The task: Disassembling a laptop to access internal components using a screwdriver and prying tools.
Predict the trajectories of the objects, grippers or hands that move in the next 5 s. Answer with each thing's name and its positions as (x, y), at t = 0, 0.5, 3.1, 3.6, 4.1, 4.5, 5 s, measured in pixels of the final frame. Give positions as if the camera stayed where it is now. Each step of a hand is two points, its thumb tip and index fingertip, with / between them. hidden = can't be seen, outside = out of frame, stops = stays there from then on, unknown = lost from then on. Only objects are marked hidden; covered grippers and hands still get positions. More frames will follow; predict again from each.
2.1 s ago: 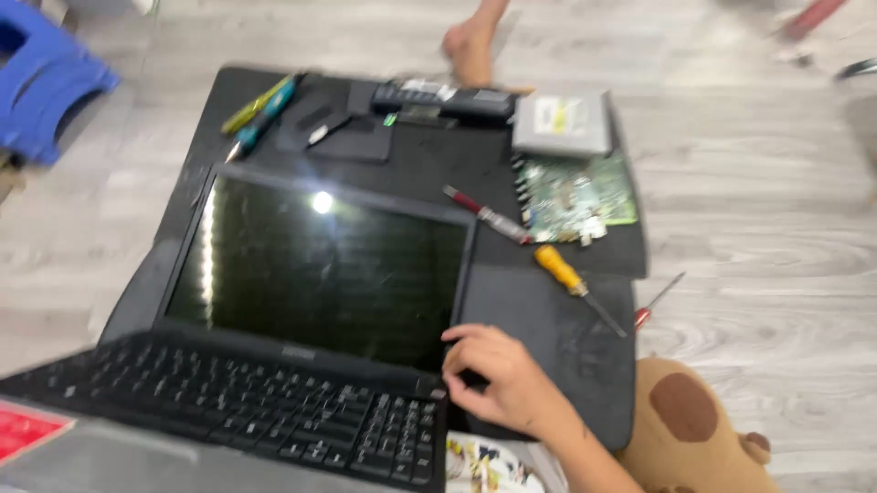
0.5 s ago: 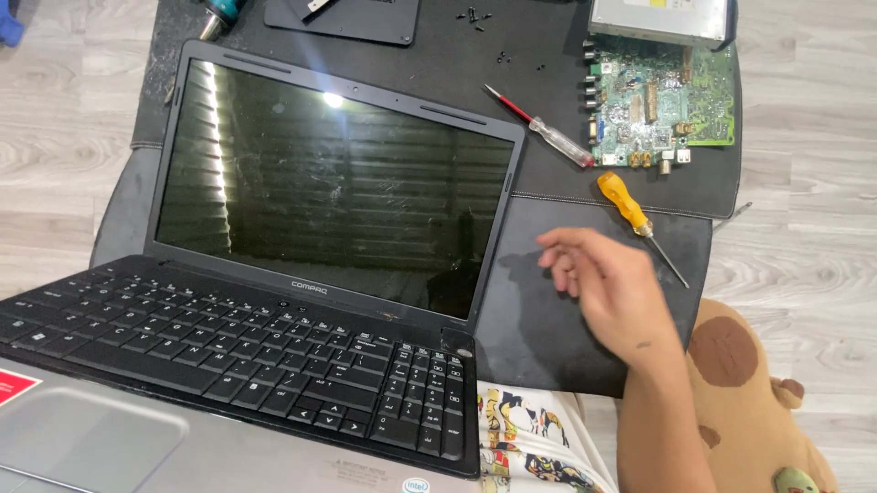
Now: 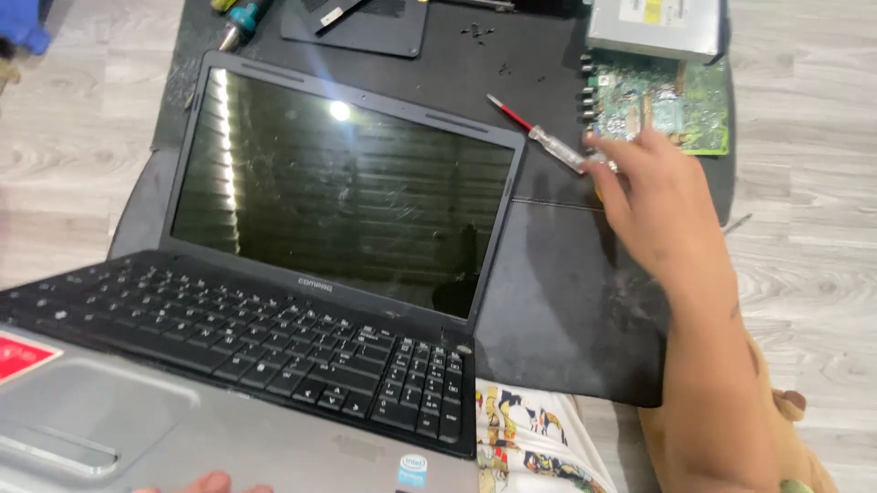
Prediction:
black and silver Compaq laptop: hidden hidden hidden (303, 309) (302, 284) (356, 204) (349, 203)
right hand: (595, 163)/(587, 137) (477, 365)/(448, 318) (470, 400)/(465, 353) (505, 277)/(503, 238) (500, 187)/(514, 158) (552, 83)/(564, 53) (546, 80)/(556, 48)

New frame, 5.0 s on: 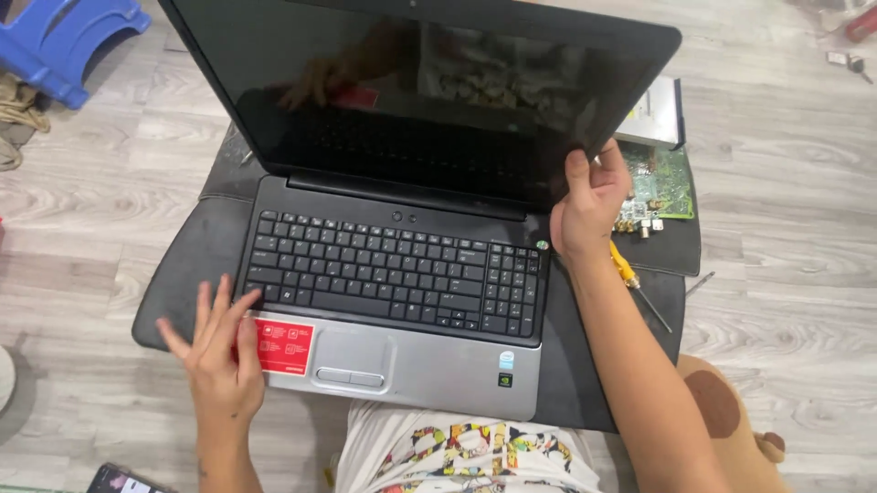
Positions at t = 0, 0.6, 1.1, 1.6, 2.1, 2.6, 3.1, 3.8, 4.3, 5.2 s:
left hand: (251, 322)/(260, 293) (263, 243)/(231, 208) (268, 172)/(257, 175) (267, 175)/(264, 169) (281, 181)/(278, 176) (278, 172)/(272, 169) (274, 167)/(270, 168) (292, 189)/(282, 175) (506, 332)/(508, 313) (525, 335)/(545, 314)
right hand: (569, 152)/(578, 132) (562, 177)/(594, 137) (534, 237)/(552, 210) (542, 234)/(551, 213) (543, 233)/(552, 210) (549, 231)/(552, 212) (547, 228)/(551, 217) (556, 238)/(553, 222) (601, 274)/(570, 255) (557, 213)/(566, 193)

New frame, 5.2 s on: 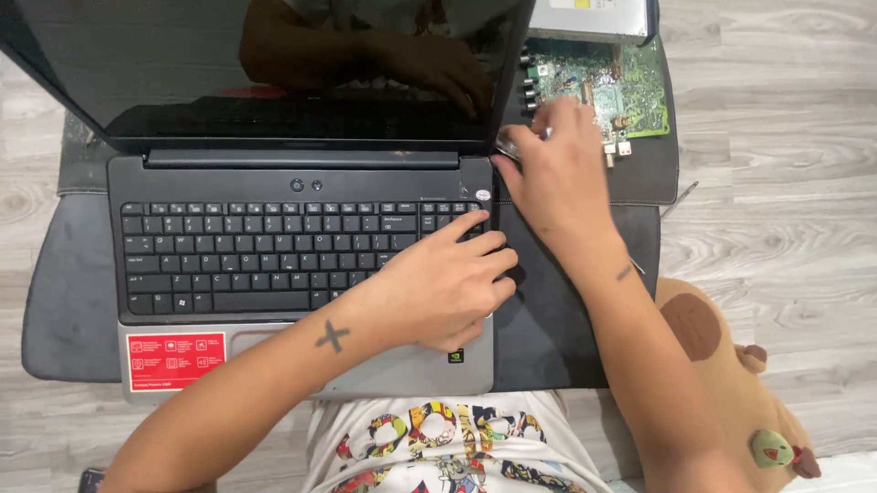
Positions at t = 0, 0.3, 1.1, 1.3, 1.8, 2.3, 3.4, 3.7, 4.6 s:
black and silver Compaq laptop: (304, 199) (304, 199) (309, 211) (310, 212) (318, 214) stops
red tester screwdriver with clear handle: (510, 149) (542, 165) (558, 300) (554, 299) (547, 302) (553, 296) (543, 286) (540, 292) (543, 301)
left hand: (472, 310)/(491, 284) (473, 311)/(489, 283) (492, 323)/(481, 282) (492, 323)/(486, 282) (488, 319)/(528, 271) (489, 320)/(533, 272) (492, 328)/(536, 270) (492, 328)/(532, 270) (486, 324)/(493, 276)
right hand: (501, 159)/(507, 135) (551, 191)/(565, 179) (565, 299)/(560, 289) (558, 298)/(549, 289) (552, 311)/(543, 297) (559, 305)/(552, 288) (534, 293)/(528, 285) (524, 289)/(524, 283) (519, 298)/(519, 296)

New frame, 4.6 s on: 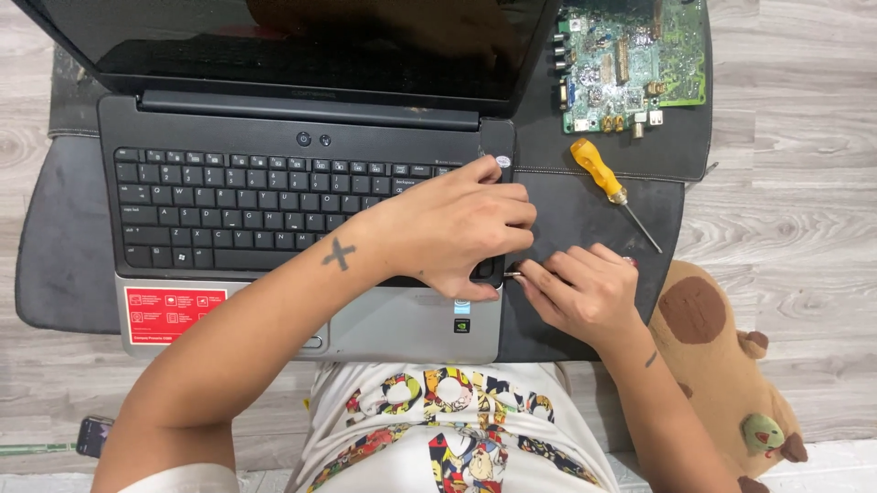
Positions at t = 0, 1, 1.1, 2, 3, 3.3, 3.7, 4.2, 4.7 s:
red tester screwdriver with clear handle: (551, 271) (537, 275) (536, 276) (519, 287) (545, 283) (540, 283) (540, 285) (548, 297) (542, 288)
left hand: (488, 292)/(500, 241) (484, 295)/(503, 249) (486, 294)/(504, 247) (478, 296)/(492, 268) (458, 308)/(450, 240) (459, 307)/(452, 238) (461, 305)/(452, 239) (467, 313)/(470, 262) (476, 308)/(456, 270)
right hand: (525, 267)/(525, 264) (526, 275)/(533, 280) (527, 273)/(531, 278) (517, 281)/(526, 294) (510, 278)/(510, 272) (510, 277)/(507, 272) (511, 283)/(511, 276) (521, 293)/(521, 278) (515, 284)/(512, 272)

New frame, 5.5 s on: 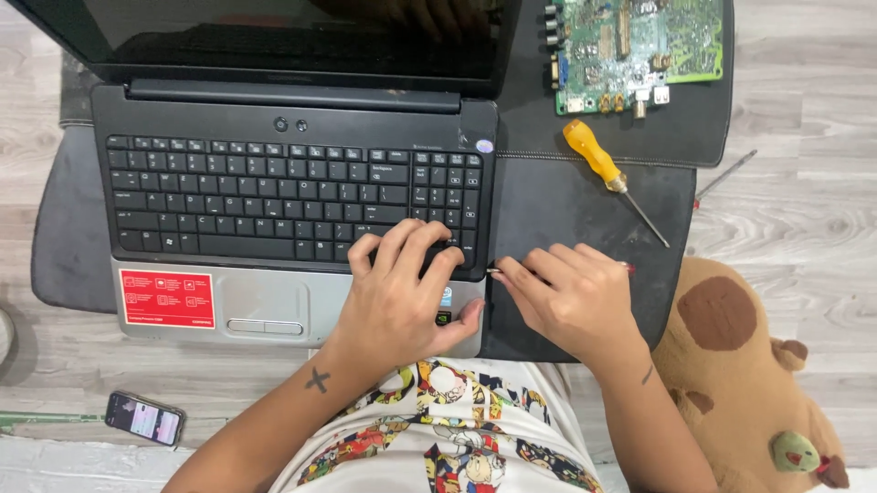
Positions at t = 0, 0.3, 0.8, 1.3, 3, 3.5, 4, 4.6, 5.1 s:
black and silver Compaq laptop: (295, 148) (298, 143) (293, 145) (287, 147) (265, 233) (309, 227) (302, 226) (369, 184) (200, 111)
red tester screwdriver with clear handle: (551, 270) (549, 268) (546, 272) (546, 208) (573, 241) (573, 241) (573, 241) (573, 241) hidden
left hand: (474, 295)/(456, 258) (476, 297)/(458, 256) (468, 285)/(460, 261) (460, 275)/(460, 268) (415, 349)/(345, 372) (377, 329)/(402, 287) (365, 330)/(398, 277) (279, 212)/(276, 160) outside
right hand: (510, 264)/(507, 259) (512, 264)/(508, 259) (529, 272)/(529, 265) (556, 218)/(538, 188) (483, 363)/(461, 360) (481, 363)/(458, 310) (481, 337)/(469, 316) (558, 256)/(583, 213) (560, 238)/(584, 176)

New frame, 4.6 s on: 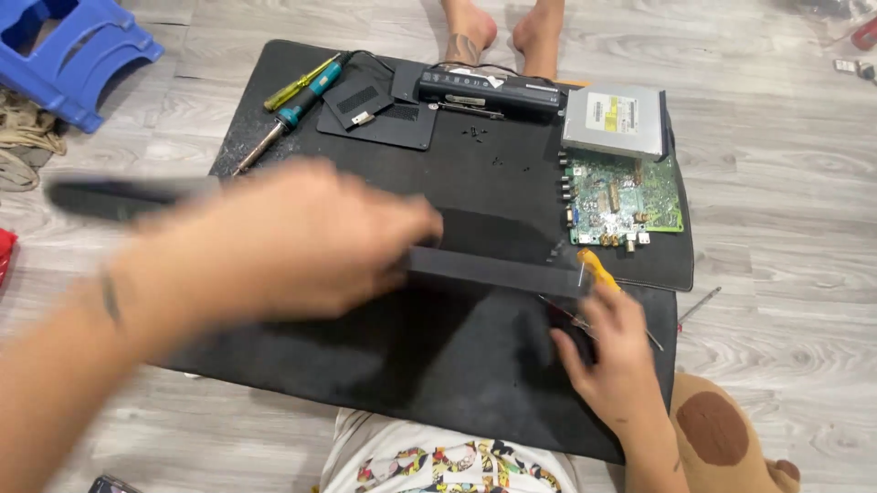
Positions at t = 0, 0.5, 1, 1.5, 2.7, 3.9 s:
black and silver Compaq laptop: (425, 264) (304, 199) (366, 261) (344, 249) (396, 231) (407, 239)
left hand: (381, 269)/(387, 236) (166, 204)/(188, 165) (297, 322)/(310, 306) (282, 308)/(296, 292) (479, 381)/(457, 302) (467, 371)/(459, 302)
right hand: (559, 338)/(578, 304) (561, 322)/(578, 275) (504, 273)/(508, 240) (493, 262)/(513, 222) (553, 344)/(546, 309) (543, 342)/(529, 309)

